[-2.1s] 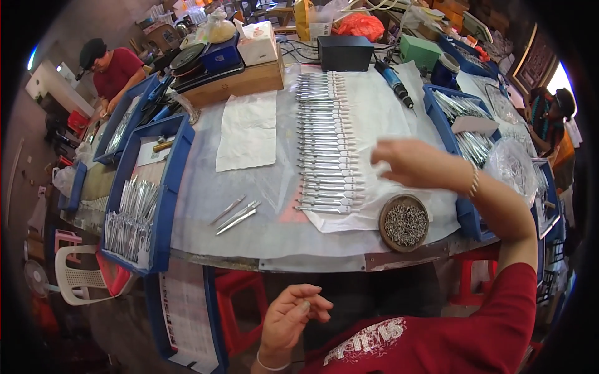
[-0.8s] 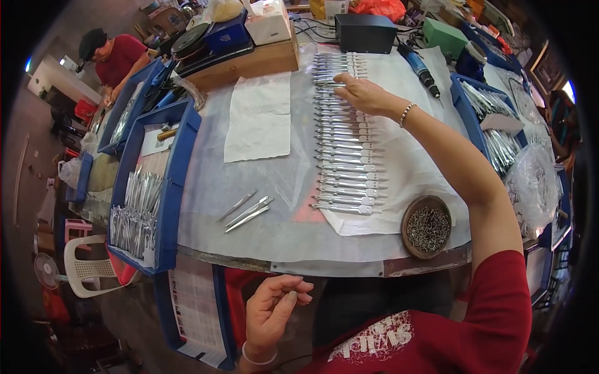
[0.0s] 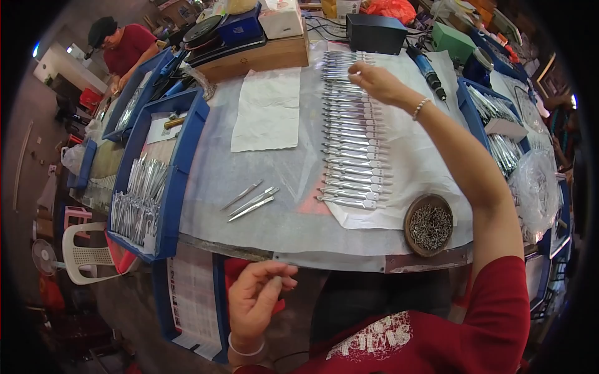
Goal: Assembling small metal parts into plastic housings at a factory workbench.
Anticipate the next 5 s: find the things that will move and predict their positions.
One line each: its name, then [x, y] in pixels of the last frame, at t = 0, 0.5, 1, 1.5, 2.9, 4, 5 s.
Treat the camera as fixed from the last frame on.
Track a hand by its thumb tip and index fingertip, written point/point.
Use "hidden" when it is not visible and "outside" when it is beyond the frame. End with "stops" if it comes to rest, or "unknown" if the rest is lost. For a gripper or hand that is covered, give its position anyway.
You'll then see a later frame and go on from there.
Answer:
slim metal compass leg: [241, 195] [241, 195] [303, 236] [407, 295] [401, 309] [397, 314] [429, 307]
left hand: [276, 281]/[280, 265] [240, 190]/[240, 183] [242, 183]/[246, 171] [338, 282]/[335, 290] [396, 315]/[395, 314] [373, 315]/[377, 304] [409, 290]/[409, 289]
right hand: [351, 76]/[352, 73] [440, 291]/[431, 278] [423, 330]/[418, 320] [407, 319]/[400, 306] [397, 295]/[396, 299] [469, 300]/[465, 284] [474, 144]/[469, 137]

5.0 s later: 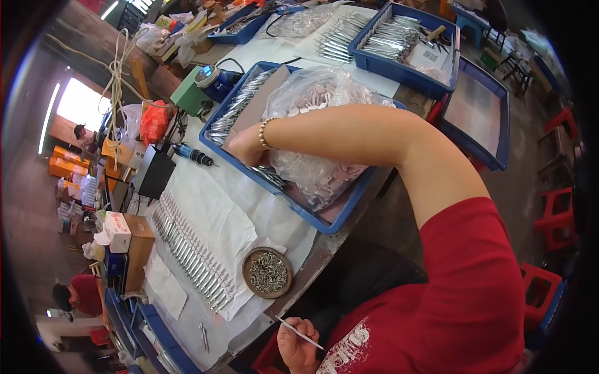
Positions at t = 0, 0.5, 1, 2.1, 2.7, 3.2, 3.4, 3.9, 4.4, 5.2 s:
slim metal compass leg: [299, 333] [299, 335] [301, 335] [303, 335] [303, 314] [306, 320] [305, 320] [307, 319] [308, 326] [295, 326]
metal compass leg with knob: hidden hidden hidden [254, 183] [317, 321] [301, 320] [301, 320] [301, 320] [309, 324] [299, 325]
left hand: [288, 326]/[296, 320] [286, 332]/[296, 325] [292, 329]/[298, 325] [291, 328]/[298, 319] [306, 323]/[303, 316] [309, 327]/[305, 323] [310, 329]/[307, 324] [312, 329]/[311, 328] [292, 315]/[297, 313] [280, 312]/[299, 311]
right hand: [254, 159]/[249, 158] [259, 162]/[262, 162] [251, 166]/[254, 163] [214, 177]/[214, 177] [309, 313]/[310, 309] [302, 324]/[299, 319] [302, 323]/[300, 320] [301, 325]/[304, 321] [285, 302]/[295, 302] [285, 313]/[294, 312]

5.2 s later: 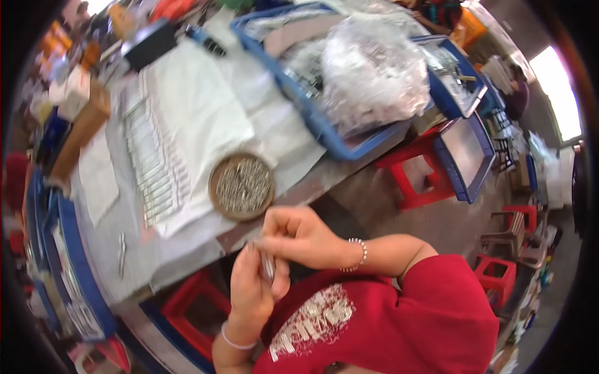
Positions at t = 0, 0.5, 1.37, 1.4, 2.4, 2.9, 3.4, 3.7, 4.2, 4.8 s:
slim metal compass leg: [266, 266] [296, 267] [301, 268] [303, 268] [305, 267] [306, 268] [304, 268] [304, 266] [305, 256] [289, 263]
metal compass leg with knob: [271, 266] [300, 267] [305, 268] [307, 268] [310, 267] [310, 268] [309, 268] [309, 267] [308, 256] [291, 261]
white plastic compass head: hidden hidden hidden hidden hidden hidden hidden [404, 85] [397, 138] [292, 244]
clear bag of white plastic parts: [373, 75] [373, 74] [376, 81] stops
left hand: [247, 243]/[270, 247] [288, 251]/[307, 261] [301, 253]/[316, 263] [302, 252]/[317, 263] [305, 252]/[320, 260] [303, 252]/[319, 261] [301, 252]/[319, 260] [301, 253]/[318, 259] [300, 253]/[312, 251] [292, 262]/[278, 250]
right hand: [262, 242]/[272, 245] [407, 84]/[406, 77] [364, 130]/[357, 111] [364, 132]/[358, 110] [418, 100]/[410, 61] [414, 83]/[412, 74] [409, 82]/[409, 78] [411, 86]/[410, 79] [405, 140]/[395, 124] [300, 251]/[292, 234]

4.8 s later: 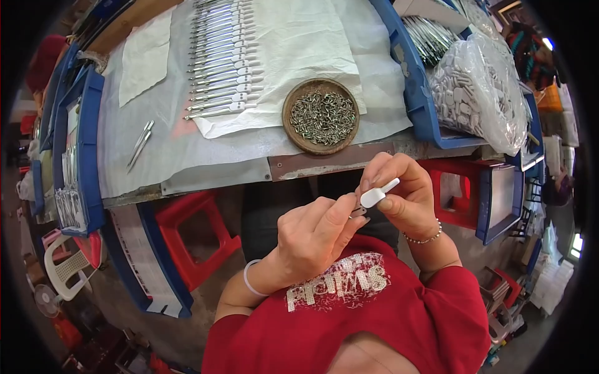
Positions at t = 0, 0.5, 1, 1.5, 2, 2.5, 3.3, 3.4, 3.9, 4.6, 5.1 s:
slim metal compass leg: [356, 214] [335, 229] [315, 242] [318, 227] [316, 223] [310, 209] [295, 212] [295, 212] [299, 206] [303, 206] hidden
metal compass leg with knob: [359, 213] [339, 229] [319, 243] [322, 228] [320, 224] [314, 210] [299, 212] [299, 213] [303, 205] [306, 206] hidden
white plastic compass head: [375, 195] [342, 211] [325, 223] [324, 203] [321, 199] [314, 183] [302, 181] [302, 183] [306, 178] [311, 180] [314, 186]
tiny metal screw: hidden hidden hidden hidden hidden hidden hidden hidden [331, 106] [318, 189] [314, 197]
left hand: [356, 214]/[353, 196] [331, 224]/[337, 215] [316, 214]/[339, 228] [311, 196]/[335, 208] [309, 191]/[330, 205] [299, 181]/[324, 191] [287, 182]/[310, 192] [286, 184]/[311, 194] [288, 182]/[315, 190] [292, 177]/[316, 191] [298, 188]/[315, 199]
right hand: [382, 206]/[380, 185] [346, 223]/[340, 197] [329, 143]/[324, 163] [310, 125]/[306, 142] unknown

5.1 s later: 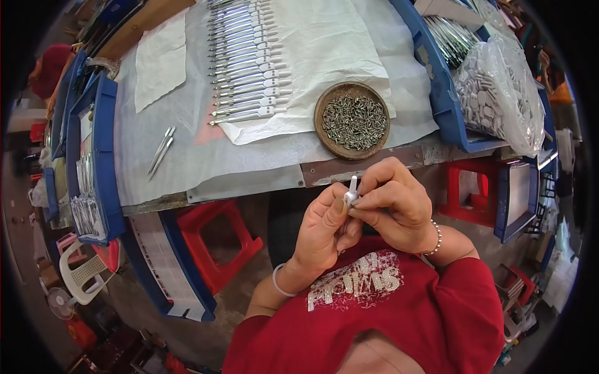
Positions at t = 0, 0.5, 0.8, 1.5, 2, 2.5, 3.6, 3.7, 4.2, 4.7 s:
slim metal compass leg: hidden hidden hidden hidden [333, 230] [329, 222] hidden hidden [332, 228] [361, 237]
metal compass leg with knob: hidden hidden hidden hidden [337, 230] [334, 222] hidden hidden [335, 228] [364, 237]
white plastic compass head: [351, 194] [352, 202] [352, 207] [346, 195] [344, 201] [340, 195] [347, 195] [338, 199] [347, 201] [379, 215]
tiny metal screw: [352, 206] [358, 211] hidden hidden hidden hidden hidden hidden hidden [366, 210]
tiny metal screw: hidden hidden hidden hidden hidden [371, 104] hidden hidden hidden [371, 211]
left hand: [334, 197]/[350, 206] [341, 210]/[352, 208] [345, 215]/[354, 212] [339, 201]/[359, 199] [338, 200]/[360, 213] [332, 197]/[357, 208] [339, 199]/[349, 199] [324, 197]/[339, 195] [316, 199]/[337, 206] [354, 205]/[370, 219]
right hand: [357, 211]/[363, 203] [359, 214]/[370, 206] [359, 222]/[371, 206] [352, 199]/[343, 200] [378, 124]/[378, 112] [379, 109]/[378, 104] [351, 211]/[350, 196] [345, 214]/[334, 196] [347, 209]/[340, 203] [382, 124]/[381, 156]

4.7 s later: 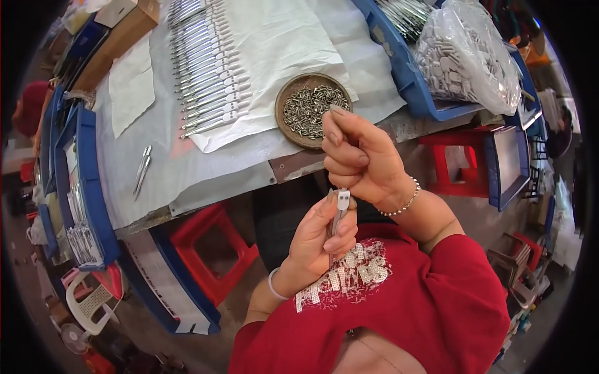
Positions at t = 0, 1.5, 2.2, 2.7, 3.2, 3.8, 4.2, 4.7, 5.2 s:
slim metal compass leg: [335, 224] [318, 227] [277, 237] [178, 17] [184, 17] [186, 22] stops
metal compass leg with knob: [339, 224] [323, 227] [283, 237] [179, 20] [185, 19] stops
white plastic compass head: [343, 198] [325, 197] [235, 53] [203, 7] [206, 7] stops
tiny metal screw: [341, 197] [325, 196] hidden hidden hidden hidden hidden hidden hidden
tiny metal screw: [346, 198] [331, 196] hidden hidden hidden hidden hidden hidden hidden
left hand: [327, 194]/[347, 206] [315, 193]/[335, 197] [275, 188]/[301, 169] [215, 188]/[227, 155] [215, 192]/[223, 156] [286, 181]/[282, 154] [280, 142]/[270, 117] [278, 121]/[264, 101] [280, 124]/[262, 106]
right hand: [338, 108]/[342, 139] [312, 118]/[315, 143] [318, 220]/[313, 202] [208, 6]/[206, 5] [209, 7]/[209, 7] [341, 80]/[335, 70] [371, 124]/[367, 108] [360, 116]/[354, 105] [364, 113]/[357, 105]

